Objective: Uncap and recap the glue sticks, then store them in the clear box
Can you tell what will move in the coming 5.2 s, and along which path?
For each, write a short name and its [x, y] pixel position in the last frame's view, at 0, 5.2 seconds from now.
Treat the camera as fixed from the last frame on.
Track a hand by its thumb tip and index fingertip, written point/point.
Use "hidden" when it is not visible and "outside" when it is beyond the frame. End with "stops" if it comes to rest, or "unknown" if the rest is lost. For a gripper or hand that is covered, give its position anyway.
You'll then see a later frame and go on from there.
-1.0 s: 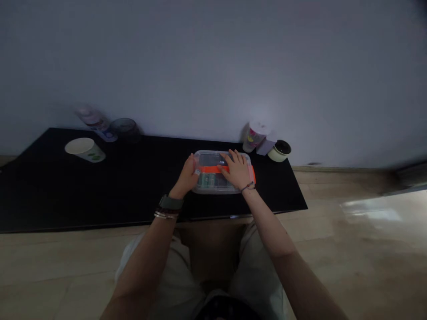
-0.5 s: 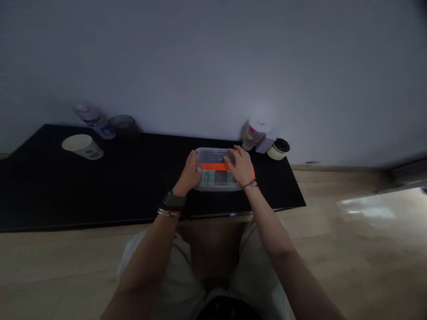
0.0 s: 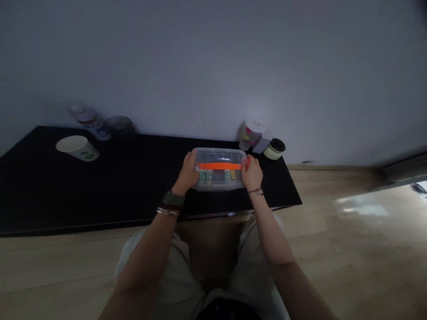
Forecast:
clear plastic box with orange latches: [220, 173] [218, 240]
clear lid with orange handle: [220, 165] [219, 235]
left hand: [198, 168]/[196, 150] [226, 265]/[237, 254]

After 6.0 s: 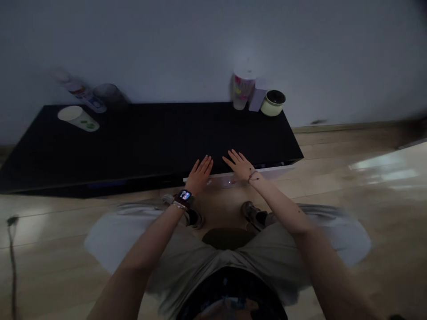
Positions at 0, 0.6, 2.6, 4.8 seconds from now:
left hand: [211, 178]/[215, 161] [205, 170]/[210, 160] [62, 100]/[120, 124] [212, 211]/[216, 212]
right hand: [232, 182]/[223, 158] [230, 168]/[222, 157] [293, 131]/[272, 131] unknown

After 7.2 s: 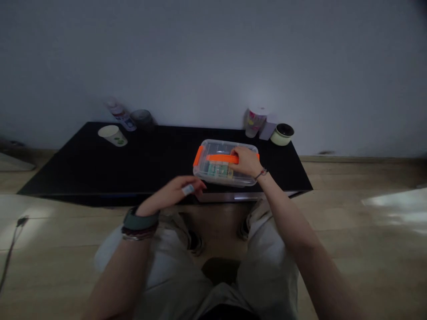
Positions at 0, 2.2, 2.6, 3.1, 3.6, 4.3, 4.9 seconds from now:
clear plastic box with orange latches: [226, 167] [219, 156] [218, 157] [217, 154] [215, 152] [218, 156] [218, 157]
clear lid with orange handle: [225, 159] [265, 128] [265, 155] [257, 151] stops
white glue stick cap: hidden [203, 158] [203, 158] [203, 158] [203, 158] [203, 158] [207, 145]
left hand: [203, 183]/[206, 189] [199, 154]/[198, 159] [189, 157]/[188, 154] [215, 169]/[215, 166] [219, 174]/[218, 172] [222, 182]/[221, 181] [220, 181]/[222, 180]
right hand: [231, 163]/[231, 157] [264, 127]/[260, 131] [265, 154]/[271, 157] [242, 137]/[242, 137] [216, 170]/[214, 168] [207, 173]/[202, 173] [197, 160]/[203, 150]

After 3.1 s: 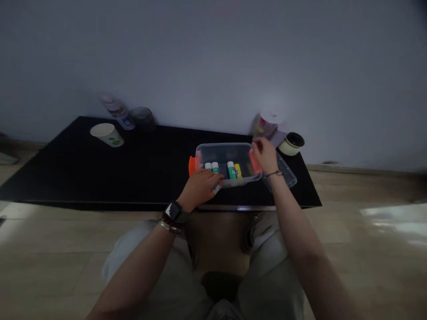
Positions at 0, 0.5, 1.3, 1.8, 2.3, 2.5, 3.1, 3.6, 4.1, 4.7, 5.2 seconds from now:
clear plastic box with orange latches: [225, 165] [224, 163] [226, 168] [225, 167] [202, 158] [195, 152] stops
green and white glue stick: [208, 169] [208, 169] [208, 169] [206, 171] [225, 149] [236, 151] [213, 169] [213, 183] [216, 191] [214, 207] [215, 196]
green and white glue stick: [216, 169] [216, 169] [216, 169] [213, 168] [234, 148] [244, 153] [223, 170] [231, 169] [231, 183] [235, 206] [229, 185]
white glue stick cap: [215, 165] [215, 165] [215, 165] [212, 161] [229, 135] [242, 140] [221, 162] [233, 155] [240, 166] [245, 168] [247, 169]
white glue stick cap: [207, 165] [207, 165] [207, 165] [213, 152] [220, 136] [233, 138] [211, 159] [214, 167] [221, 177] [224, 193] [219, 182]
left hand: [222, 182]/[222, 178] [226, 187]/[224, 184] [228, 195]/[227, 194] [226, 194]/[227, 192] [213, 177]/[212, 175] [201, 168]/[201, 166] [220, 169]/[221, 164] [221, 170]/[224, 173] [232, 185]/[231, 184] [234, 213]/[235, 217] [232, 185]/[229, 190]
right hand: [252, 146]/[251, 145] [220, 180]/[218, 176] [212, 184]/[206, 182] [201, 169]/[208, 157] [219, 145]/[220, 142] [232, 144]/[233, 145] [213, 173]/[218, 166] [225, 159]/[226, 162] [228, 160]/[238, 172] unknown

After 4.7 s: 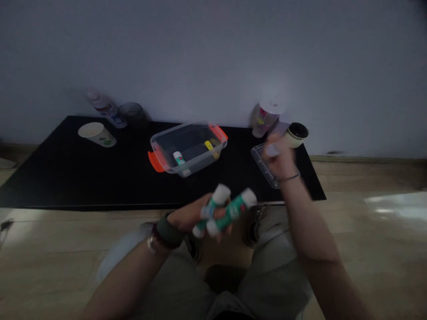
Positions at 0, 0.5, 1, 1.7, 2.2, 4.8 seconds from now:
green and white glue stick: [211, 211] [214, 196] [218, 192] [222, 189] [222, 229] [240, 169]
green and white glue stick: [232, 212] [226, 186] [233, 174] [248, 166] stops
yellow glue stick: [211, 149] [211, 149] [211, 149] [211, 149] [211, 149] [225, 191]
white glue stick cap: [244, 165] [246, 166] [254, 162] stops
white glue stick cap: [222, 194] [217, 181] [221, 179] [227, 175] [278, 144] [232, 157]
left hand: [231, 219]/[233, 220] [230, 185]/[228, 189] [233, 182]/[228, 180] [233, 185]/[226, 185] [232, 209]/[231, 222] [226, 185]/[232, 195]

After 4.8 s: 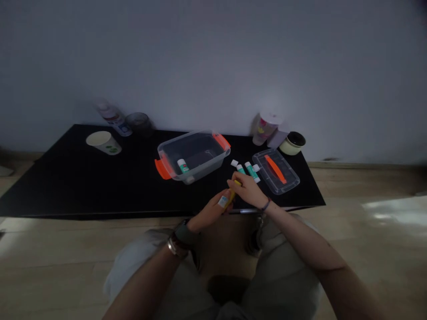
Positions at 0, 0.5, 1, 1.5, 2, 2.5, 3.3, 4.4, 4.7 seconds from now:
green and white glue stick: [185, 169] [185, 169] [185, 169] [185, 169] [201, 161] [219, 153] [221, 227] [213, 170] [211, 172]
yellow glue stick: [230, 196] [223, 190] [219, 175] [219, 169] [220, 173] [222, 177] stops
white glue stick cap: [181, 163] [181, 163] [181, 163] [181, 163] [194, 155] [208, 146] [305, 149] [235, 174] [235, 174]
yellow glue stick cap: hidden [253, 168] [241, 168] [231, 167] stops
left hand: [233, 190]/[237, 201] [226, 188]/[226, 197] [221, 179]/[217, 178] [222, 176]/[217, 170] [216, 192]/[215, 188] [211, 169]/[219, 172] [229, 204]/[230, 217] [219, 175]/[215, 171] [223, 183]/[218, 182]

